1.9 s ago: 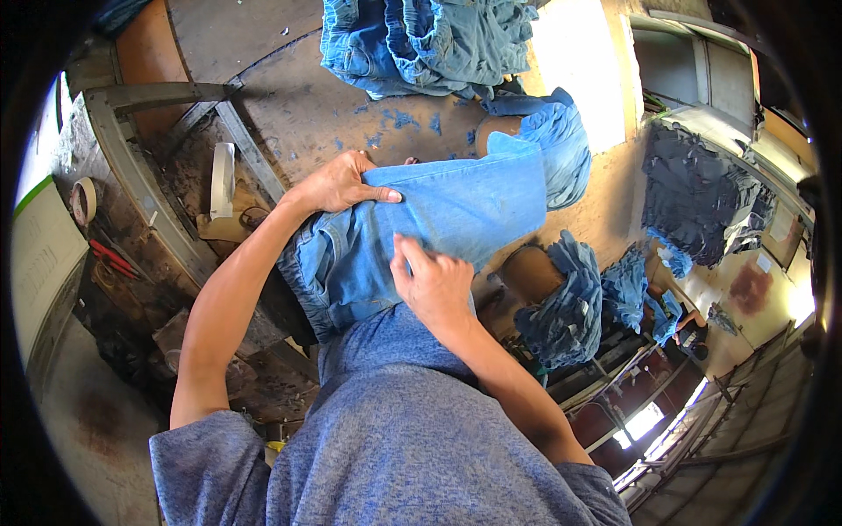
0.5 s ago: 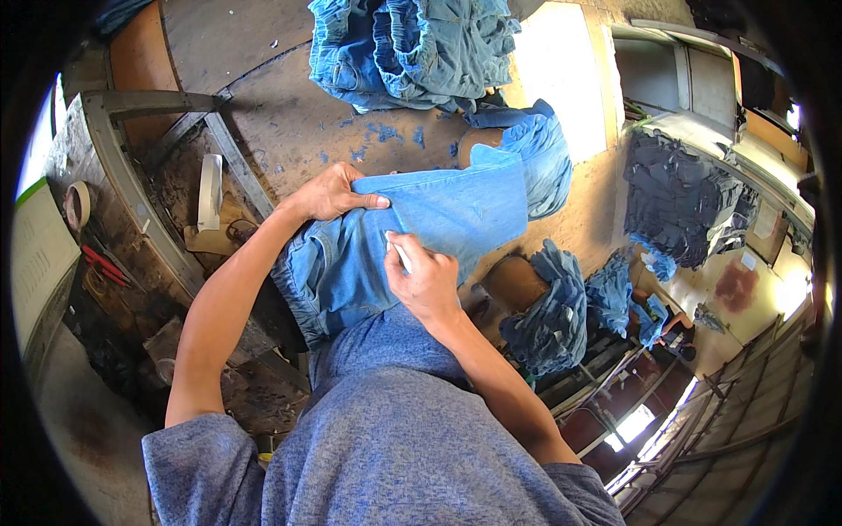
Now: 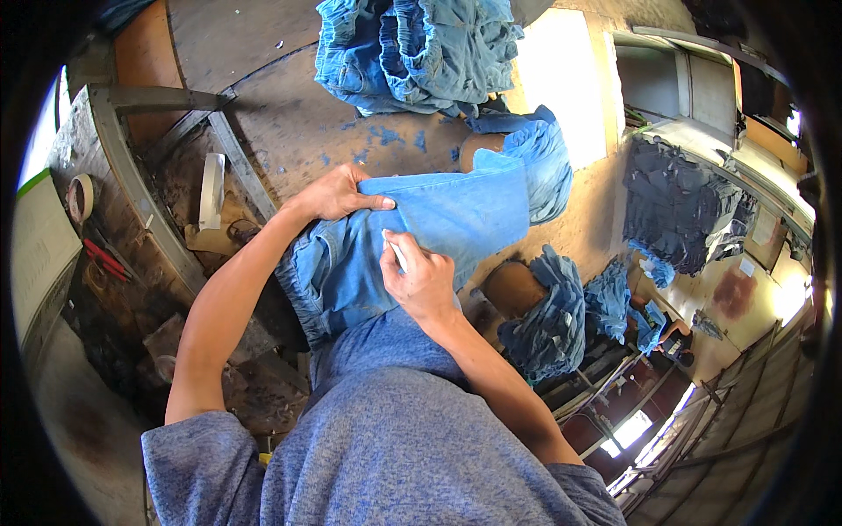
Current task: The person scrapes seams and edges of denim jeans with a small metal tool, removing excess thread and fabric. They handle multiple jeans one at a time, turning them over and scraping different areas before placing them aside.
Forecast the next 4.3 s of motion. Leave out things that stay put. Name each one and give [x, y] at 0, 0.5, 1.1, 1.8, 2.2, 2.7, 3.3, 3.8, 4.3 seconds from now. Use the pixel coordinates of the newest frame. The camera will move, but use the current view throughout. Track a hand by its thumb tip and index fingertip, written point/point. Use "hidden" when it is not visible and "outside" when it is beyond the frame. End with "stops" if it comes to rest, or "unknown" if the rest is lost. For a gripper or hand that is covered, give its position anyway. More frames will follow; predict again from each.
light blue denim jeans: [413, 221] [413, 221] [411, 220] [410, 211] [399, 237] [401, 240] [400, 233] [418, 245] [415, 247]
small metal scraping tool: [399, 256] [402, 259] [397, 259] [390, 235] [436, 231] [424, 221] [490, 228] [448, 266] [451, 271]
left hand: [391, 204]/[372, 205] [393, 205]/[371, 206] [392, 204]/[366, 207] [394, 204]/[364, 207] [372, 197]/[365, 171] [375, 268]/[378, 239] [343, 289]/[326, 273] [411, 290]/[407, 271] [408, 292]/[386, 265]
right hand: [388, 246]/[389, 238] [390, 253]/[391, 244] [386, 251]/[386, 243] [386, 234]/[388, 226] [419, 235]/[431, 223] [414, 221]/[429, 223] [476, 226]/[470, 224] [432, 281]/[427, 274] [428, 291]/[426, 285]

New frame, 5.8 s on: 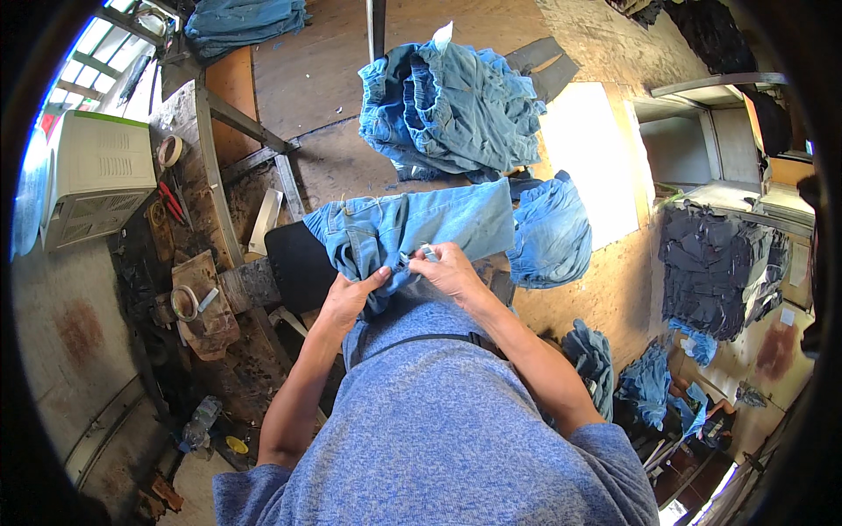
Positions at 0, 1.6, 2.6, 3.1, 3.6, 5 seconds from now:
small metal scraping tool: [428, 252] [425, 273] [468, 246] [443, 271] stops
left hand: [387, 271]/[378, 253] [383, 304]/[384, 267] [376, 278]/[383, 264] [409, 280]/[407, 280] [406, 279]/[408, 280] [400, 283]/[400, 282]
right hand: [407, 264]/[412, 267] [417, 278]/[427, 269] [441, 243]/[461, 261] [423, 262]/[442, 278] [425, 264]/[443, 279] [429, 265]/[446, 284]

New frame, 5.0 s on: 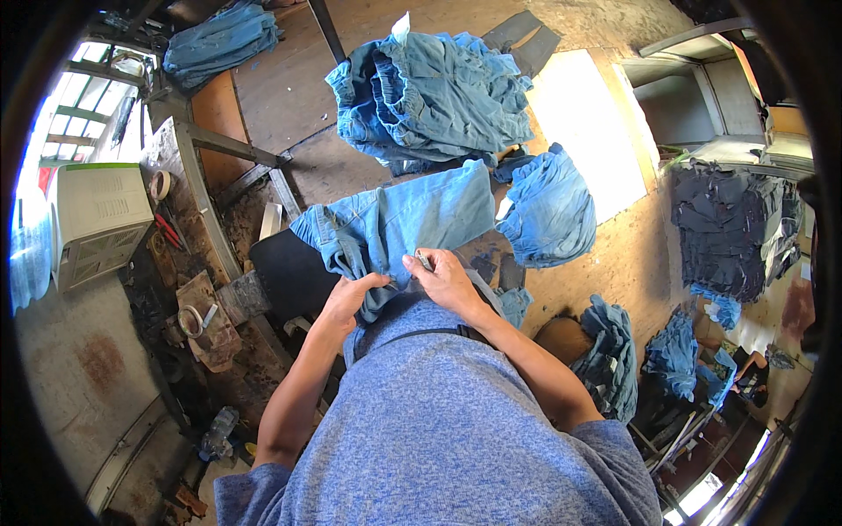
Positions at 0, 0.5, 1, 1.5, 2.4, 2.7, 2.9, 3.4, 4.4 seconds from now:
light blue denim jeans: [391, 224] [392, 224] [391, 223] [388, 228] [384, 224] [409, 213] [411, 210] [410, 217] [413, 206]
small metal scraping tool: [424, 262] [423, 262] [423, 261] [407, 268] [406, 253] [494, 180] [502, 199] [500, 216] [454, 208]
left hand: [381, 279]/[382, 277] [389, 275]/[387, 270] [385, 276]/[387, 277] [360, 308]/[367, 271] [361, 293]/[370, 260] [381, 228]/[389, 222] [410, 228]/[411, 228] [354, 215]/[354, 212] [415, 223]/[412, 218]
right hand: [405, 257]/[426, 274] [405, 257]/[426, 271] [404, 257]/[423, 271] [405, 275]/[414, 270] [414, 256]/[419, 247] [484, 179]/[484, 191] [483, 188]/[486, 208] [487, 206]/[480, 223] [440, 199]/[451, 210]

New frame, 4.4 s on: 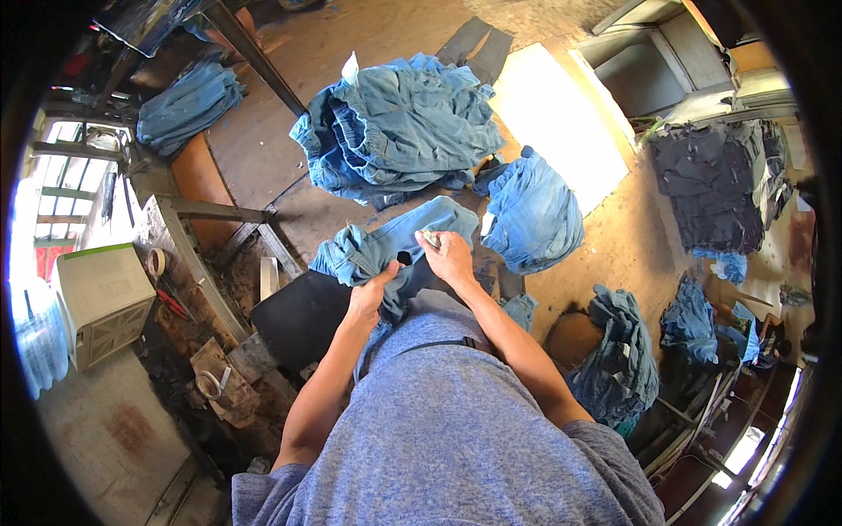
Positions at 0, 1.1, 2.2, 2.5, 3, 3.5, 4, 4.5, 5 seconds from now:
small metal scraping tool: [432, 239] [432, 244] [419, 245] [420, 238] [412, 242] [439, 215] [419, 258] [418, 247] [414, 256]
left hand: [396, 263]/[394, 258] [393, 261]/[393, 256] [398, 260]/[396, 255] [398, 262]/[393, 255] [399, 262]/[396, 253] [401, 274]/[401, 269] [395, 286]/[398, 279] [393, 285]/[399, 277] [390, 285]/[394, 274]
right hand: [416, 235]/[430, 241] [412, 246]/[416, 256] [406, 257]/[417, 259] [408, 254]/[418, 255] [402, 256]/[417, 259] [423, 226]/[438, 218] [417, 255]/[425, 252] [415, 245]/[429, 239] [420, 250]/[425, 240]

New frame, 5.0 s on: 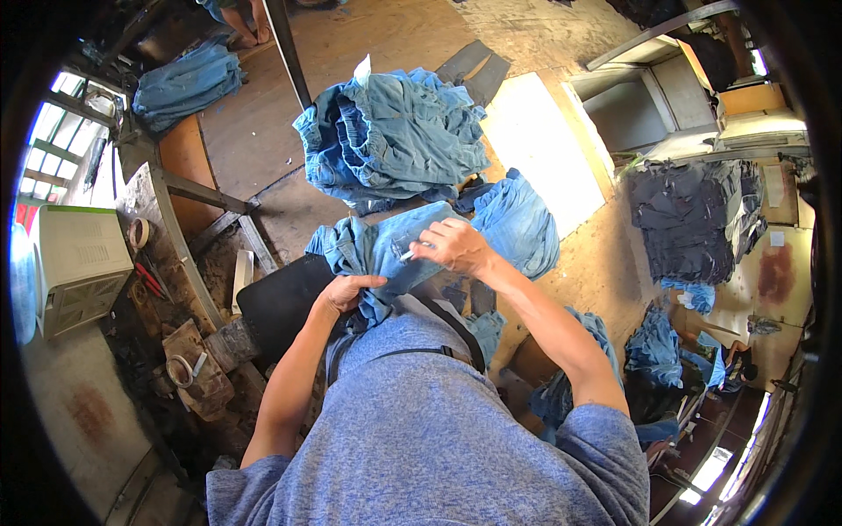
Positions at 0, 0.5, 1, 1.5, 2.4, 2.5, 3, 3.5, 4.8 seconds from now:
light blue denim jeans: [385, 250] [391, 255] [397, 252] [385, 261] [405, 237] [419, 224] [437, 222] [365, 267] [389, 238]
small metal scraping tool: [410, 254] [426, 200] [433, 212] [402, 226] hidden hidden hidden hidden [355, 288]
left hand: [383, 282]/[385, 272] [363, 278]/[360, 271] [406, 253]/[399, 237] [378, 228]/[373, 231] [366, 330]/[349, 321] [388, 325]/[379, 309] [408, 205]/[411, 202] [304, 323]/[305, 309] [473, 277]/[473, 257]
right hand: [417, 249]/[423, 240] [426, 207]/[432, 202] [429, 212]/[429, 210] [395, 230]/[397, 228] [498, 179]/[511, 188] [523, 155]/[531, 165] [461, 260]/[475, 247] [483, 240]/[467, 256] [367, 279]/[369, 281]

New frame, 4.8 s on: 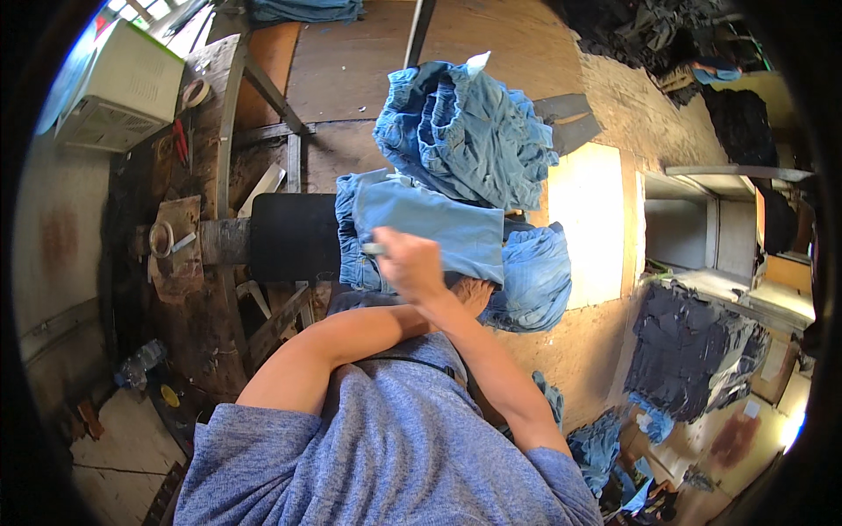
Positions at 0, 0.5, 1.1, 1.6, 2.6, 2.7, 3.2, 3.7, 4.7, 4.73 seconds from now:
light blue denim jeans: [421, 224] [455, 241] [382, 232] [391, 241] [386, 246] stops
small metal scraping tool: [375, 249] [611, 290] [491, 288] hidden hidden hidden hidden hidden hidden hidden
left hand: [479, 299]/[488, 281] [472, 299]/[483, 268] [370, 251]/[355, 199] [459, 216]/[426, 210] [453, 199]/[455, 192] stops
right hand: [391, 246]/[393, 249] [573, 257]/[584, 273] [486, 286]/[494, 287] [428, 246]/[431, 234] [424, 242]/[424, 234] [423, 244]/[424, 235] [425, 253]/[425, 244] [422, 260]/[422, 250] stops

